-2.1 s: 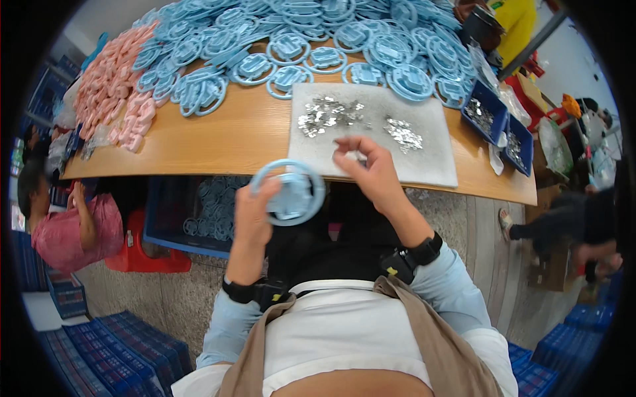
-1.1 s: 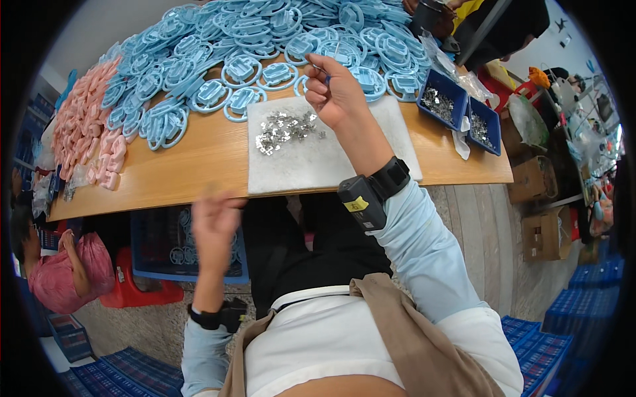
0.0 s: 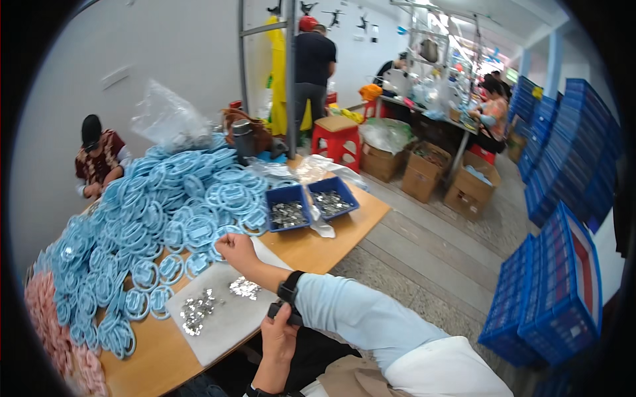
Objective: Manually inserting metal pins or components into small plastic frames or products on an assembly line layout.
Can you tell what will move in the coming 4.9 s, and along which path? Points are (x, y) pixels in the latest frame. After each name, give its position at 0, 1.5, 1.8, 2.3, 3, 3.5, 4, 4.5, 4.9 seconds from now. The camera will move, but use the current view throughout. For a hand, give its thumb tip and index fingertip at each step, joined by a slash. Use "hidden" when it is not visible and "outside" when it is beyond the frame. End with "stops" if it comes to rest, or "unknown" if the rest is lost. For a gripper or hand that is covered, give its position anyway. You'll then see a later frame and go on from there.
metal tweezers: hidden (182, 270) (196, 270) (218, 269) (246, 267) (280, 236) (287, 241) stops
light blue round plastic frame: hidden hidden hidden hidden (124, 337) (116, 331) (151, 337) stops
light blue round plastic frame: hidden hidden hidden hidden hidden hidden hidden (118, 308) (130, 319)
left hand: (285, 305)/(284, 301) (259, 313)/(268, 300) (261, 312)/(268, 305) (270, 311)/(280, 308) (120, 330)/(102, 317) (124, 332)/(108, 322) (133, 323)/(112, 304) (115, 317)/(113, 312) (126, 330)/(120, 323)
right hand: (217, 243)/(219, 245) (185, 273)/(186, 268) (190, 281)/(189, 276) (198, 267)/(198, 266) (235, 274)/(236, 275) (285, 239)/(286, 236) (285, 240)/(284, 237) (289, 243)/(286, 238) (288, 244)/(286, 239)

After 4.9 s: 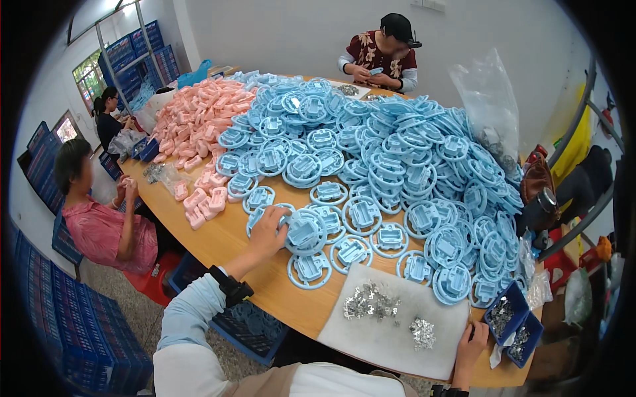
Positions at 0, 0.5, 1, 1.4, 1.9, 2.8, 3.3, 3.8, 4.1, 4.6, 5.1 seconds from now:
light blue round plastic frame: (304, 231) (287, 239) stops
light blue round plastic frame: hidden hidden hidden hidden hidden (320, 195) (299, 205) stops
light blue round plastic frame: hidden hidden hidden hidden hidden hidden (250, 170) (270, 206) (272, 190) stops
light blue round plastic frame: hidden hidden hidden hidden hidden (333, 163) (333, 157) (316, 196) (329, 185) stops
light blue round plastic frame: hidden hidden hidden hidden hidden hidden hidden hidden (279, 165) (278, 166) (312, 172)
left hand: (285, 227)/(287, 216) (284, 213)/(281, 203) (236, 149)/(243, 121) (238, 138)/(248, 126) (302, 224)/(315, 190) (297, 201)/(297, 193) (263, 163)/(257, 156) (267, 190)/(259, 179) (283, 162)/(268, 155) (266, 165)/(266, 154) (303, 180)/(295, 165)
right hand: (471, 328)/(475, 323) (429, 253)/(431, 228) (350, 214)/(347, 183) (341, 211)/(347, 186) (346, 214)/(350, 193) (341, 168)/(343, 153) (338, 162)/(343, 146) (330, 215)/(323, 201) (346, 180)/(347, 176) (352, 184)/(353, 181) (347, 181)/(347, 177)

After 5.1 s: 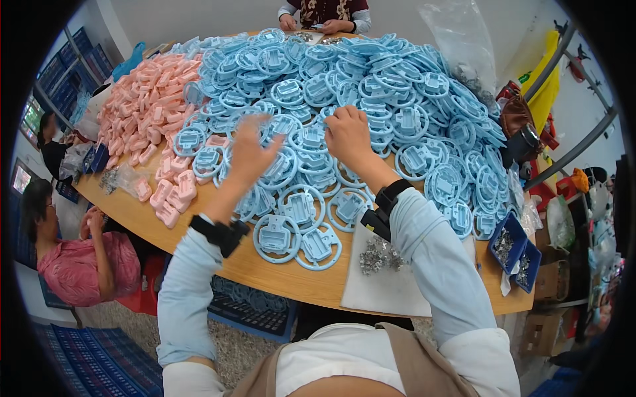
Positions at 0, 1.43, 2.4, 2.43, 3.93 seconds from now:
light blue round plastic frame: (318, 246) (318, 246) (318, 246) (318, 246) (300, 267)
left hand: (284, 140)/(271, 124) (387, 197)/(378, 182) (218, 171)/(213, 151) (213, 172)/(208, 150) (277, 284)/(281, 300)
right hand: (330, 131)/(329, 126) (340, 122)/(337, 124) (329, 166)/(331, 139) (328, 168)/(329, 142) (314, 278)/(307, 267)

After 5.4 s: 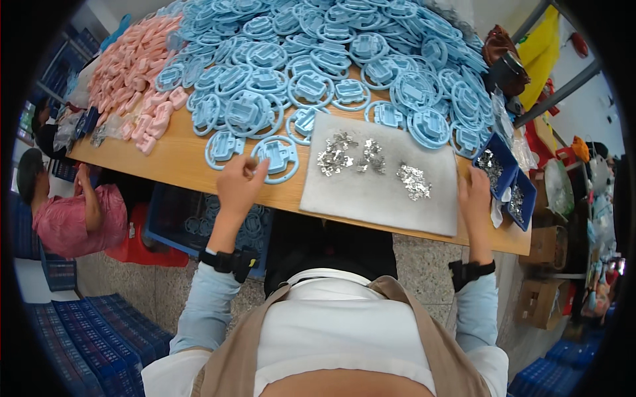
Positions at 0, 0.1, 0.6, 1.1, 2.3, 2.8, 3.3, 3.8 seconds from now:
metal tweezers: (467, 174) (468, 169) (472, 170) (349, 156) (353, 172) (344, 180) (348, 181) (354, 177)
light blue round plastic frame: (274, 159) (274, 159) (262, 157) (310, 194) (334, 197) (334, 197) (334, 203) (334, 203)
left hand: (266, 166)/(253, 165) (278, 167)/(260, 148) (275, 166)/(257, 139) (316, 209)/(294, 172) (323, 171)/(333, 173) (334, 175)/(341, 173) (335, 183)/(341, 179) (332, 193)/(337, 182)
right hand: (462, 181)/(467, 166) (464, 173)/(467, 163) (469, 176)/(470, 173) (357, 161)/(353, 157) (356, 179)/(358, 175) (348, 185)/(346, 176) (345, 189)/(344, 182) (343, 188)/(343, 182)

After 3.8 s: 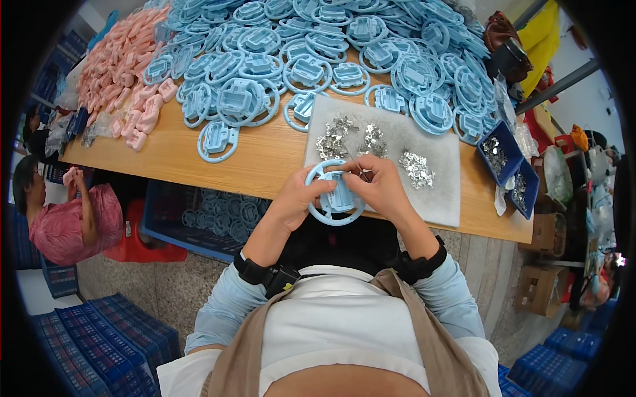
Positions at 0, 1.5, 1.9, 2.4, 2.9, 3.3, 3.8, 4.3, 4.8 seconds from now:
metal tweezers: (358, 167) (379, 186) (415, 173) (419, 175) (406, 179) (389, 167) (357, 166) hidden hidden
light blue round plastic frame: (336, 193) (338, 210) (346, 189) (340, 188) (336, 184) (340, 184) stops
left hand: (334, 183)/(338, 171) (342, 192)/(347, 192) (342, 183)/(342, 173) (335, 178)/(333, 170) (328, 175)/(327, 164) (337, 178)/(337, 168) (342, 180)/(343, 168) stops
right hand: (345, 177)/(345, 170) (380, 186)/(378, 178) (409, 173)/(415, 173) (417, 177)/(417, 171) (402, 180)/(401, 175) (381, 177)/(384, 173) (355, 171)/(358, 167) (352, 180)/(349, 171) (352, 187)/(346, 166)

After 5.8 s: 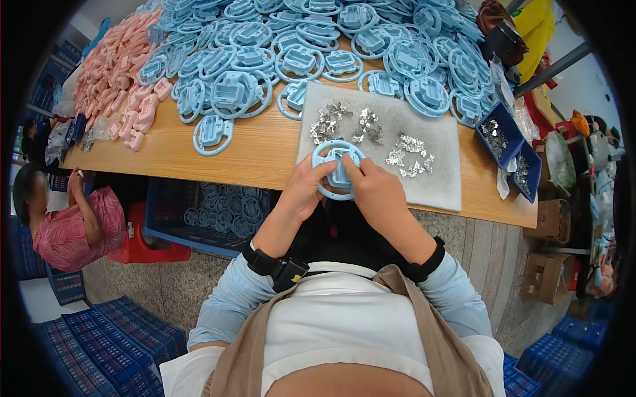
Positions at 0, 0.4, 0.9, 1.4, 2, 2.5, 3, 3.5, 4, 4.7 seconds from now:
metal tweezers: hidden (370, 145) (365, 147) (362, 145) (353, 143) (361, 140) (392, 132) (358, 127) (361, 130) (361, 154)
light blue round plastic frame: (339, 170) (339, 165) (334, 162) (328, 160) (320, 161) (313, 172) stops
left hand: (334, 162)/(337, 150) (330, 151)/(336, 144) (323, 142)/(330, 147) (320, 139)/(327, 144) (313, 139)/(319, 139) (304, 154)/(309, 156) (303, 151)/(310, 152) (307, 152)/(313, 152) stops
right hand: (359, 181)/(346, 157) (366, 167)/(366, 141) (357, 155)/(351, 140) (354, 154)/(344, 140) (346, 155)/(337, 145) (362, 142)/(361, 135) (391, 144)/(392, 143) (361, 133)/(365, 134) (361, 133)/(362, 129) (360, 156)/(360, 150)

